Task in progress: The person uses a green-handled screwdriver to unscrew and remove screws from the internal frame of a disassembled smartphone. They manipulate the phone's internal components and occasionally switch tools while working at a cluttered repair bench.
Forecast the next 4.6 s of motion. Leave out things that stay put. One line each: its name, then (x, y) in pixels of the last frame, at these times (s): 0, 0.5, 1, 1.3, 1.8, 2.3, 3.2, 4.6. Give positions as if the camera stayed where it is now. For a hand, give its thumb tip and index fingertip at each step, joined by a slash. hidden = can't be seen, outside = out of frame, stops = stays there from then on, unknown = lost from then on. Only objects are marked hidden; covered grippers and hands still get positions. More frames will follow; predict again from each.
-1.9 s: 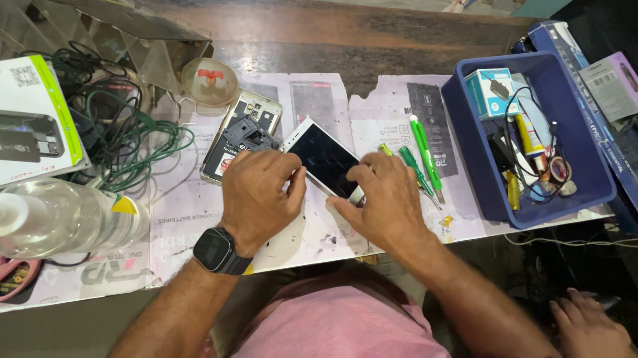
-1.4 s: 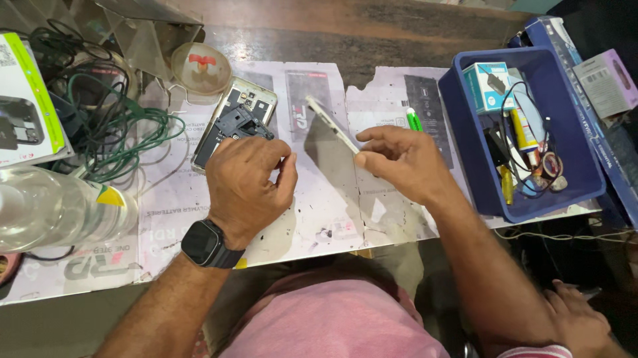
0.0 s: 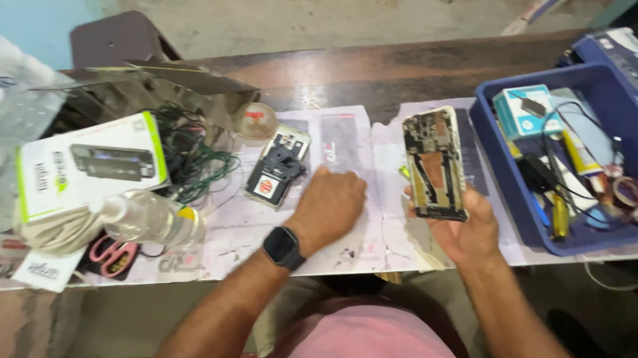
white disassembled smartphone: (435, 164) (428, 166) (423, 170) (426, 168) (462, 160) (448, 162) (456, 160) (459, 166)
black plastic phone inner cover: (284, 163) (294, 154) (290, 161) (292, 141) (298, 145) stops
left hand: (358, 199)/(355, 199) (293, 141)/(294, 146) (298, 181)/(278, 143) (301, 158)/(272, 131) (386, 208)/(381, 206) (382, 207)/(384, 208) (383, 202)/(383, 204) (334, 163)/(338, 156)
right hand: (471, 193)/(424, 167) (470, 198)/(420, 173) (464, 200)/(414, 178) (469, 200)/(417, 173) (500, 200)/(450, 156) (488, 203)/(435, 164) (495, 201)/(448, 159) (497, 203)/(448, 166)

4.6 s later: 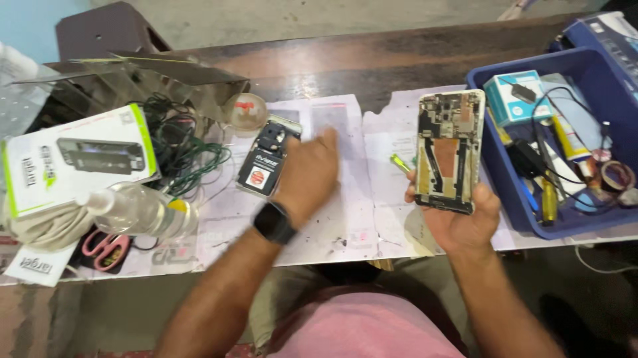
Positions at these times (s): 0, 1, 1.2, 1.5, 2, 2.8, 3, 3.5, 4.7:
white disassembled smartphone: (449, 151) (378, 167) (373, 165) (372, 163) (367, 162) (367, 165) (366, 165) (369, 167) (363, 169)
left hand: (326, 154)/(329, 146) (366, 170)/(375, 158) (362, 165)/(365, 157) (359, 163)/(362, 153) (365, 179)/(357, 161) (362, 181)/(358, 160) (361, 179)/(357, 161) (364, 180)/(355, 154) (358, 213)/(361, 201)
right hand: (486, 186)/(437, 152) (409, 180)/(377, 175) (407, 191)/(378, 183) (398, 212)/(389, 179) (389, 201)/(384, 182) (388, 198)/(379, 193) (388, 195)/(379, 192) (404, 195)/(402, 184) (468, 183)/(467, 158)

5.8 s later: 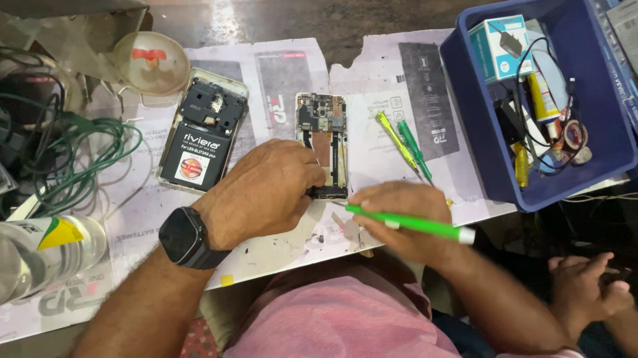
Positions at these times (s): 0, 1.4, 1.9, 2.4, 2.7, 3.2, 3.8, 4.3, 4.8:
bright green utility knife: (408, 222) (413, 181) (423, 221) (414, 218) (411, 222) (409, 220) (402, 207) (417, 132) (417, 132)
dark green screwdriver: (416, 151) (416, 151) (416, 151) (416, 151) (416, 151) (416, 151) (416, 151) (415, 141) (435, 127)
left hand: (305, 201)/(313, 189) (327, 208)/(320, 195) (332, 191)/(332, 191) (334, 190)/(334, 190) (338, 190)/(335, 191) (336, 187)/(336, 190) (342, 196)/(337, 194) (341, 193)/(334, 190) (324, 188)/(322, 185)
right hand: (354, 221)/(361, 204) (374, 192)/(377, 171) (387, 213)/(390, 202) (382, 211)/(386, 199) (379, 214)/(383, 203) (383, 210)/(379, 202) (390, 196)/(378, 177) (410, 160)/(416, 143) (407, 152)/(408, 146)

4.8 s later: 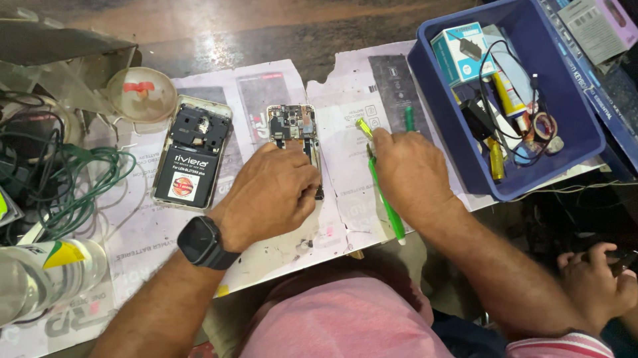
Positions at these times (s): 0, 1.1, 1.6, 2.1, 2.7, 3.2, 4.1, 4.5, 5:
yellow-green precision screwdriver: (369, 132) (381, 168) (355, 173) (350, 172) (329, 179) (334, 181) (328, 181) (333, 183) (326, 183)
left hand: (309, 192)/(306, 190) (306, 205)/(308, 189) stops
right hand: (386, 154)/(387, 148) (363, 182)/(359, 170) (357, 179)/(375, 150) (353, 181)/(372, 151) (344, 181)/(340, 166) (337, 195)/(345, 183) (339, 197)/(342, 183) (338, 192)/(345, 174) (335, 195)/(338, 181)

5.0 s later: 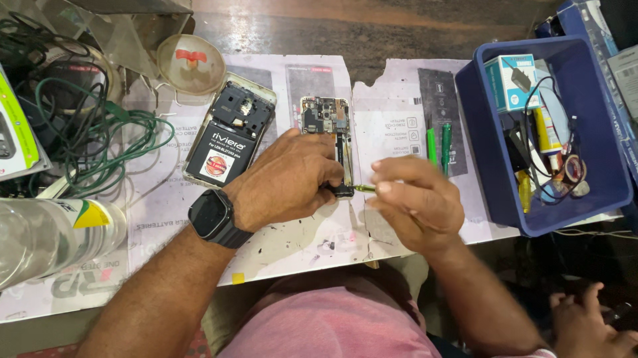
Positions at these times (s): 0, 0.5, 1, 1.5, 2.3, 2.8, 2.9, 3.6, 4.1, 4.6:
yellow-green precision screwdriver: (372, 189) (381, 182) (409, 166) (353, 186) (348, 200) (339, 193) (338, 193) (342, 193) (350, 178) (392, 150)
left hand: (332, 202)/(331, 190) (332, 203)/(332, 191) (332, 203)/(331, 191) (328, 201)/(331, 191) (325, 193)/(330, 189) (322, 190)/(329, 189) (323, 188)/(328, 188) (326, 193)/(331, 189) stops
right hand: (371, 202)/(383, 190) (382, 188)/(393, 163) (386, 167)/(388, 134) (353, 193)/(335, 145) (348, 197)/(334, 146) (344, 191)/(333, 133) (342, 192)/(334, 133) (348, 190)/(330, 133) (357, 191)/(336, 126) (373, 173)/(349, 116)

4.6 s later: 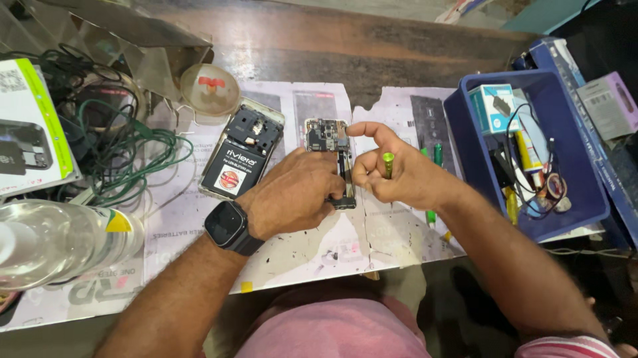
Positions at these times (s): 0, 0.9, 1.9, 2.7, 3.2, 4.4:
yellow-green precision screwdriver: (388, 165) (252, 114) (404, 187) (372, 169) (361, 162) (346, 157)
left hand: (328, 208)/(333, 202) (332, 206)/(339, 200) (308, 205)/(327, 182) (321, 216)/(324, 202) (321, 218)/(321, 204) (332, 217)/(336, 195)
right hand: (371, 186)/(348, 135) (254, 130)/(236, 96) (385, 197)/(377, 197) (365, 171)/(366, 173) (349, 168)/(351, 173) (331, 165)/(331, 166)

